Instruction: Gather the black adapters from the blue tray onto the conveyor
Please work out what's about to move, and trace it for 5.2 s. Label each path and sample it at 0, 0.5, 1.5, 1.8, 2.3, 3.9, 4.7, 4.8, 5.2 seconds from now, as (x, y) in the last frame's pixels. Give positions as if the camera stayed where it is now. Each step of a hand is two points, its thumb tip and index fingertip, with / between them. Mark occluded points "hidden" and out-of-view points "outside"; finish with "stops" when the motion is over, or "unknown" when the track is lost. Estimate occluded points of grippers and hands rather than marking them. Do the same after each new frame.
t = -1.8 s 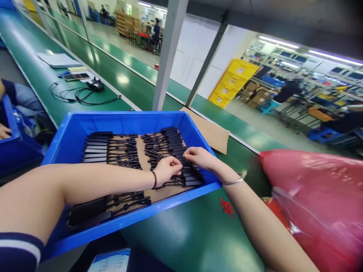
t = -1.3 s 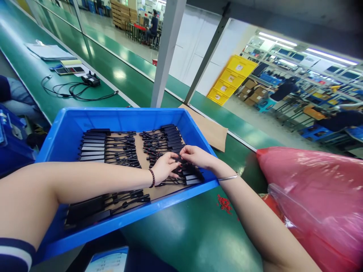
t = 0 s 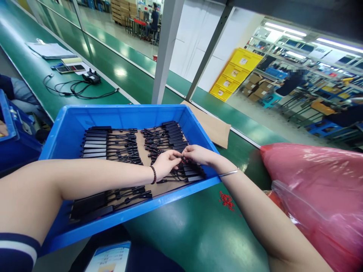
left hand: (181, 160)/(181, 158) (180, 164)/(179, 161) (133, 130)/(134, 132) (134, 129)/(135, 128) (132, 129)/(133, 127) (136, 126)/(134, 127) (126, 135)/(131, 135) (126, 136)/(131, 136) (127, 138)/(132, 135)
right hand: (185, 157)/(184, 159) (188, 155)/(184, 153) (139, 128)/(137, 130) (142, 126)/(139, 126) (131, 123)/(130, 124) (133, 126)/(135, 127) (140, 124)/(140, 126) (141, 126)/(140, 127) (137, 127)/(138, 131)

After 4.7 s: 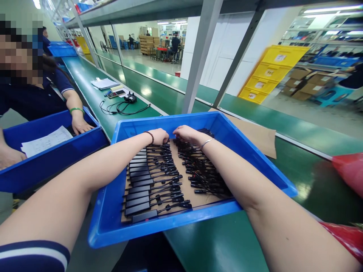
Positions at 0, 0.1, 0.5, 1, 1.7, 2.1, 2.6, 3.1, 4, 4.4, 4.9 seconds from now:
left hand: (161, 144)/(165, 143) (161, 145)/(165, 144) (162, 146)/(166, 144) (167, 143)/(167, 142) stops
right hand: (174, 133)/(174, 135) (175, 134)/(173, 135) (171, 136)/(172, 140) (174, 137)/(172, 136) (172, 139)/(170, 137) (170, 137)/(169, 136) (170, 138)/(169, 138) (168, 138)/(169, 139) (172, 137)/(171, 137) (170, 136)/(169, 137) (169, 137)/(169, 138)

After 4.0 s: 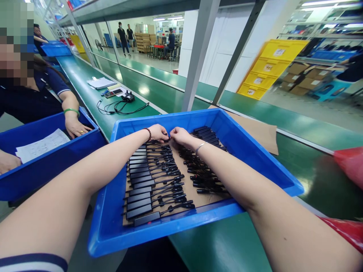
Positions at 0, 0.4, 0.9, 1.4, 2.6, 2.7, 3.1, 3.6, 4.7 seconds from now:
left hand: (169, 139)/(168, 138) (167, 139)/(168, 137) (168, 140)/(169, 138) (167, 142)/(169, 140) (160, 142)/(165, 137) (160, 140)/(165, 135) (160, 145)/(163, 144) (162, 148)/(161, 147) (167, 142)/(169, 140)

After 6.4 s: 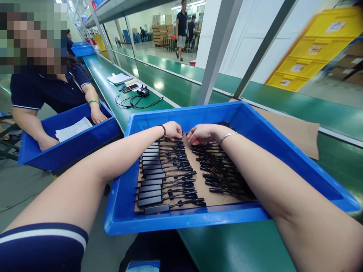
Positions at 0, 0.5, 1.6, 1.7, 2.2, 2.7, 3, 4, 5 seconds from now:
left hand: (183, 136)/(182, 135) (177, 146)/(180, 145) (178, 147)/(178, 142) (178, 145)/(181, 140) (183, 140)/(181, 140) (183, 142)/(184, 139) (184, 141)/(181, 136) (186, 139)/(182, 137) (189, 142)/(183, 140)
right hand: (189, 141)/(188, 137) (188, 134)/(190, 136) (184, 127)/(183, 126) (185, 127)/(183, 124) (184, 123)/(185, 123) (189, 134)/(186, 133) (185, 137)/(184, 137) (185, 138)/(185, 139) (190, 138)/(190, 138)

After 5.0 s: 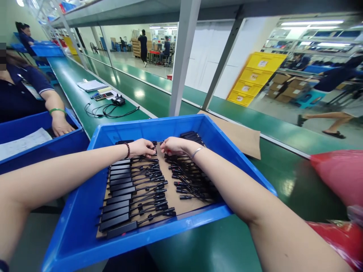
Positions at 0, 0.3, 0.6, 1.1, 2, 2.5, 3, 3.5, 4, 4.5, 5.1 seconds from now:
right hand: (161, 150)/(161, 149) (159, 151)/(159, 152) (157, 150)/(160, 152) (158, 150)/(159, 149) (158, 153)/(159, 151) (154, 147)/(155, 147) (153, 148)/(156, 149) (154, 149)/(157, 150) (158, 151)/(157, 151) (160, 143)/(159, 147) (157, 146)/(156, 146)

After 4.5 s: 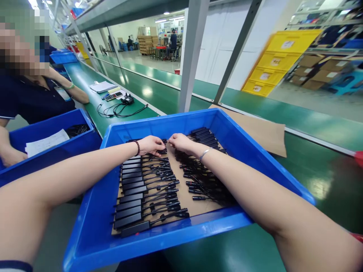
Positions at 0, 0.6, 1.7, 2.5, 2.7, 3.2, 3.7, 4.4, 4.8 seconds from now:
left hand: (169, 149)/(165, 148) (167, 150)/(164, 148) (169, 152)/(165, 150) (168, 151)/(164, 150) (166, 151)/(164, 149) (164, 152)/(163, 150) (169, 152)/(168, 151) (160, 156)/(164, 148) (159, 153)/(162, 147)
right hand: (171, 142)/(170, 145) (167, 145)/(166, 144) (167, 150)/(167, 150) (172, 146)/(172, 149) (165, 143)/(158, 145) (155, 166)/(154, 173) (152, 201)/(151, 205) (145, 216)/(146, 220) (139, 225)/(140, 227)

